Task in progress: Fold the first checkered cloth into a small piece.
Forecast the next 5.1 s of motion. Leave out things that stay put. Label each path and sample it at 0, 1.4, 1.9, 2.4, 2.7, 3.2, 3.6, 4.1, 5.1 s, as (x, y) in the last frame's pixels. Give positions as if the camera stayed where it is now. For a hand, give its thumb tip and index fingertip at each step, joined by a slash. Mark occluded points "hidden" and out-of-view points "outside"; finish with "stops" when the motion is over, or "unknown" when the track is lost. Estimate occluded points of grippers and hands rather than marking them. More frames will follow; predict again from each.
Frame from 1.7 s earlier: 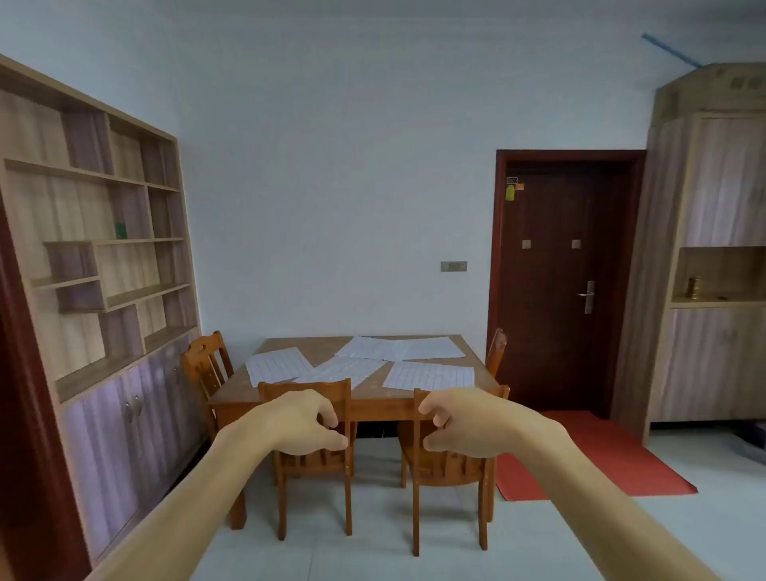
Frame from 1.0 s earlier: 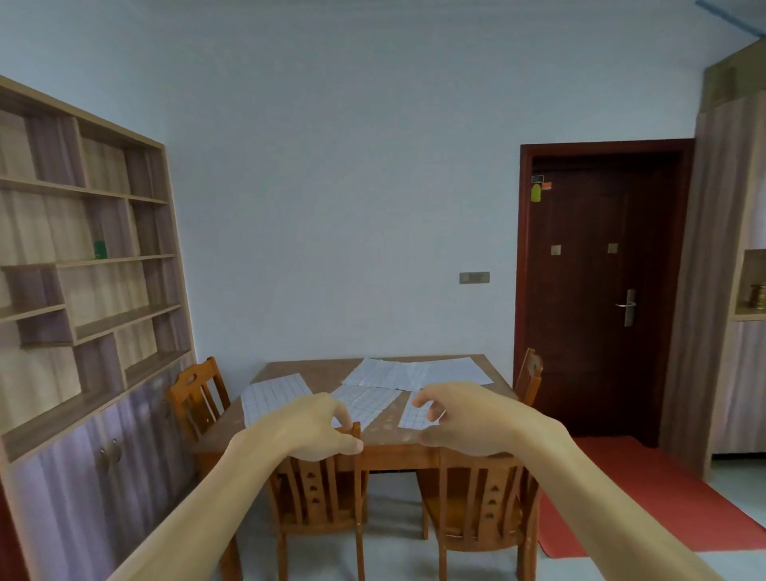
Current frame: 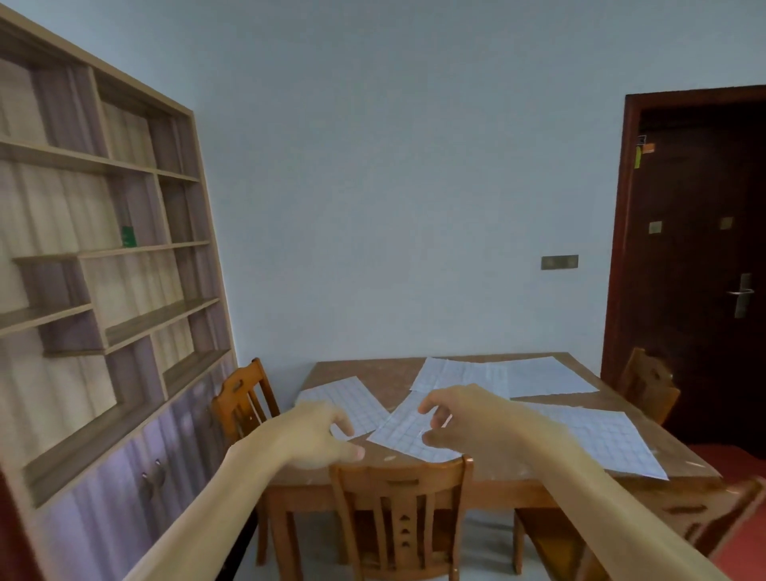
white checkered cloth: (345, 403) (345, 403) (345, 403) (345, 403) (335, 407) (336, 404) (323, 406) (315, 400) (311, 409)
left hand: (367, 451)/(353, 431) (281, 373)/(283, 372) (306, 398)/(309, 398) (329, 426)/(330, 418) (326, 443)/(331, 430) (326, 439)/(323, 435) (303, 424)/(299, 421) (284, 423)/(293, 411) (271, 416)/(280, 414)
right hand: (421, 435)/(417, 405) (315, 368)/(319, 362) (336, 396)/(340, 392) (356, 420)/(366, 412) (366, 425)/(376, 416) (358, 429)/(364, 420) (347, 441)/(344, 437) (318, 415)/(322, 418) (338, 417)/(339, 420)

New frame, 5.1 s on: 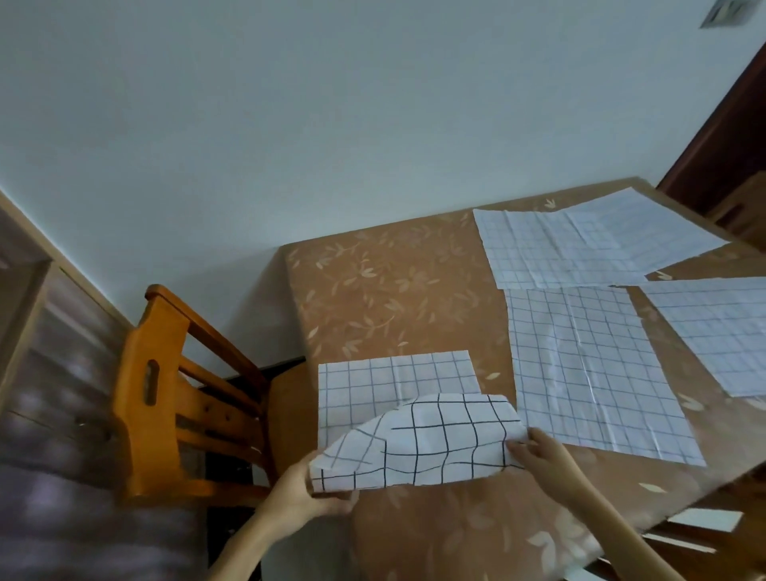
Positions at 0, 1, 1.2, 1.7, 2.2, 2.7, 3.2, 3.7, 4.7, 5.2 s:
white checkered cloth: (413, 425) (412, 427) (414, 426) (411, 429) (413, 426) (412, 426) (413, 428) (412, 427) (414, 425) (431, 435)
left hand: (355, 509)/(343, 459) (340, 465)/(327, 454) (341, 459)/(330, 455) (340, 469)/(326, 468) (338, 460)/(329, 462) (338, 453)/(323, 453) (395, 468)/(400, 432) (376, 461)/(358, 423) (335, 481)/(332, 482) (365, 477)/(374, 484)
right hand: (510, 447)/(511, 453) (500, 444)/(504, 450) (501, 444)/(505, 451) (497, 448)/(505, 455) (501, 443)/(506, 449) (501, 439)/(508, 448) (423, 458)/(423, 422) (455, 453)/(470, 416) (407, 490)/(400, 451) (433, 489)/(411, 478)

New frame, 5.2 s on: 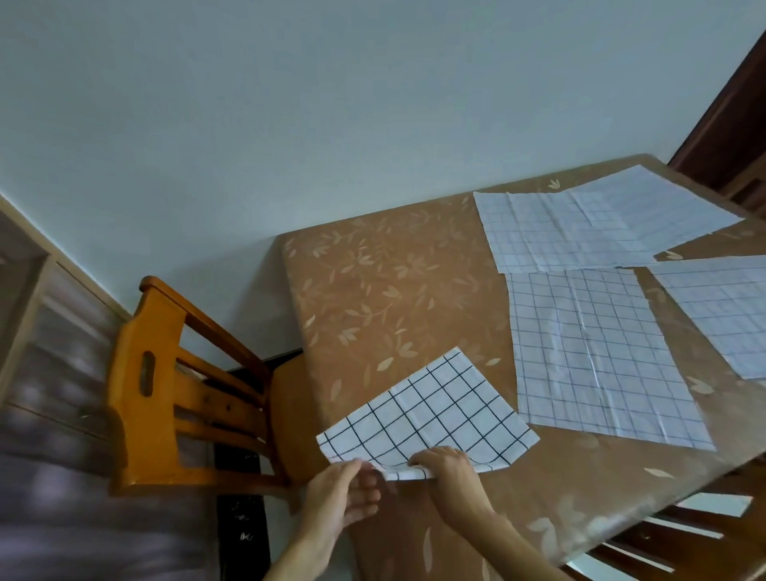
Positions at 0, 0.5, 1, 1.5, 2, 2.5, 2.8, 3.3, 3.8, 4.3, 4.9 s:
white checkered cloth: (429, 422) (399, 438) (404, 459) (408, 471) (416, 481) (422, 489) (423, 493) (425, 495) (422, 487) stops
left hand: (359, 465)/(368, 471) (330, 469)/(319, 430) (355, 478)/(352, 479) (363, 501)/(351, 515) (356, 522)/(354, 522) (356, 531)/(352, 546) (356, 536)/(352, 550) (367, 519)/(352, 513) (418, 532)/(424, 506) (407, 546)/(393, 502) (417, 546)/(411, 487)
right hand: (429, 475)/(407, 465) (430, 481)/(412, 476) (466, 473)/(467, 491) (469, 488)/(475, 484) (486, 514)/(491, 526) (492, 521)/(497, 536) (496, 528)/(497, 533) (502, 539)/(505, 532) (471, 540)/(462, 491) (459, 520)/(477, 483) (458, 505)/(470, 466)

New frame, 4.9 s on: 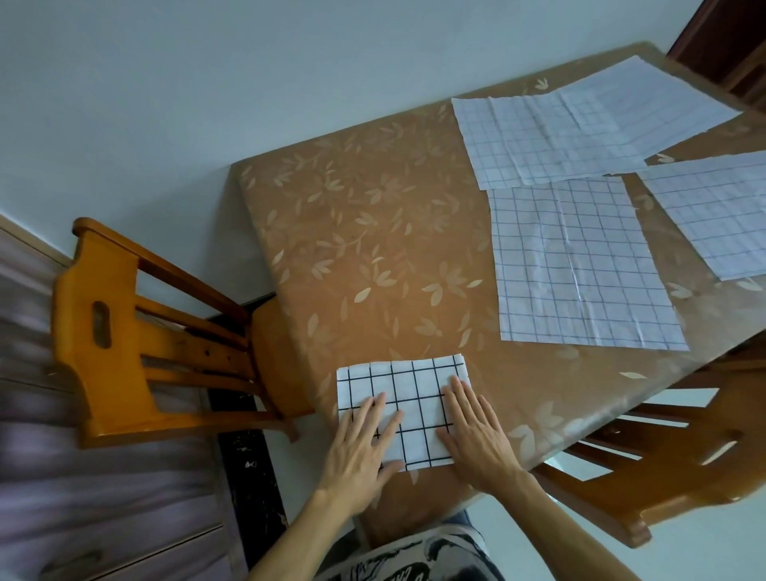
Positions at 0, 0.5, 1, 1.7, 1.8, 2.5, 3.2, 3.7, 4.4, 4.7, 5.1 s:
white checkered cloth: (403, 412) (406, 413) (406, 415) (388, 397) (390, 398) (401, 411) (399, 407) stops
left hand: (403, 461)/(395, 410) (403, 465)/(386, 414) (401, 464)/(399, 400) (389, 453)/(407, 440) (380, 457)/(403, 444) (376, 451)/(371, 456) (369, 438)/(350, 464) (365, 420)/(356, 440) (362, 406)/(351, 424) (364, 404)/(351, 416) (381, 447)/(396, 399)
right hand: (441, 422)/(453, 385) (477, 422)/(482, 405) (471, 454)/(480, 473) (461, 444)/(450, 424) (470, 434)/(467, 390) (443, 430)/(447, 415) (437, 409)/(440, 405) (438, 410)/(447, 387) (443, 404)/(452, 389) stops

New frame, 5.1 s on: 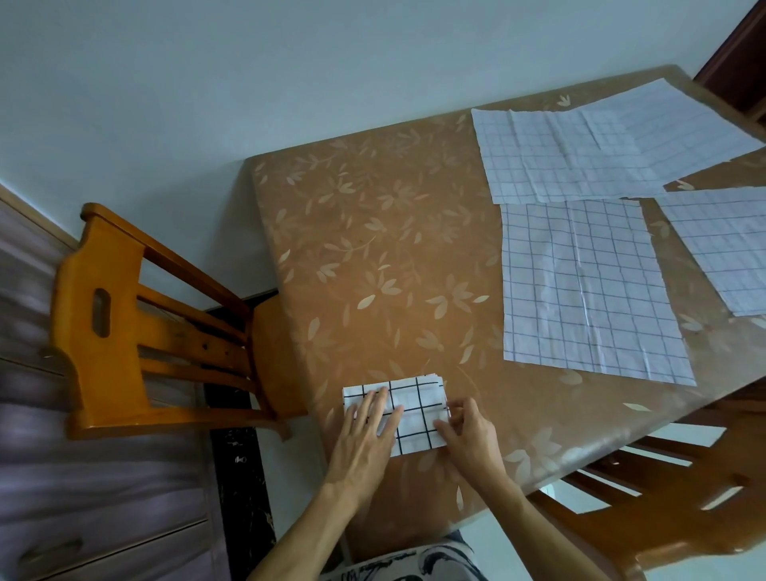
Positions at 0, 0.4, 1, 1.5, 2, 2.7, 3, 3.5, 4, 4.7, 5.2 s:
left hand: (373, 459)/(392, 412) (390, 438)/(385, 398) (392, 436)/(381, 394) (383, 397)/(367, 383) (361, 419)/(347, 415) (356, 416)/(357, 429) (360, 458)/(375, 410) (364, 453)/(385, 442) (385, 428)/(381, 429) (381, 416)/(370, 439) (402, 448)/(417, 409)
right hand: (440, 419)/(448, 407) (405, 434)/(401, 399) (410, 432)/(430, 394) (409, 422)/(421, 380) (433, 465)/(409, 435) (435, 452)/(424, 439) (447, 447)/(428, 435) (444, 446)/(434, 428) (447, 428)/(443, 442) (444, 423)/(454, 429) (445, 424)/(454, 429)

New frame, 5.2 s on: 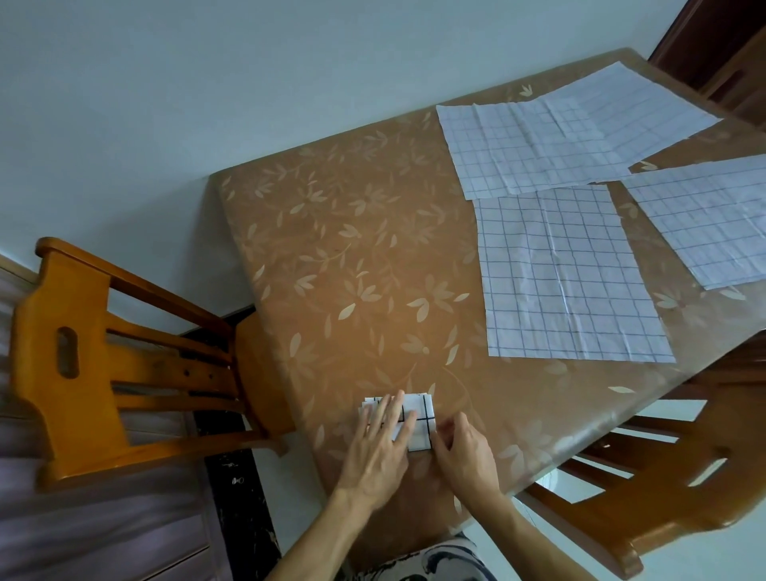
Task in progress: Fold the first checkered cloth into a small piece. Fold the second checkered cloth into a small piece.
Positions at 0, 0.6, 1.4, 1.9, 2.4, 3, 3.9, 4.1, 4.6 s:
white checkered cloth: (560, 272) (560, 272) (560, 272) (560, 272) (560, 272) (560, 272) (571, 291) (564, 309) (557, 376)
left hand: (396, 457)/(407, 416) (401, 448)/(393, 399) (399, 445)/(386, 394) (397, 427)/(406, 420) (491, 388)/(493, 381) (537, 345)/(517, 334) (536, 396)/(539, 390) (536, 431)/(537, 434) (558, 497)/(563, 502)
right hand: (436, 428)/(446, 433) (415, 450)/(422, 406) (423, 455)/(421, 426) (458, 425)/(449, 412) (545, 384)/(531, 373) (661, 350)/(673, 324) (656, 356)/(657, 356) (664, 375)/(665, 351) (675, 450)/(655, 420)

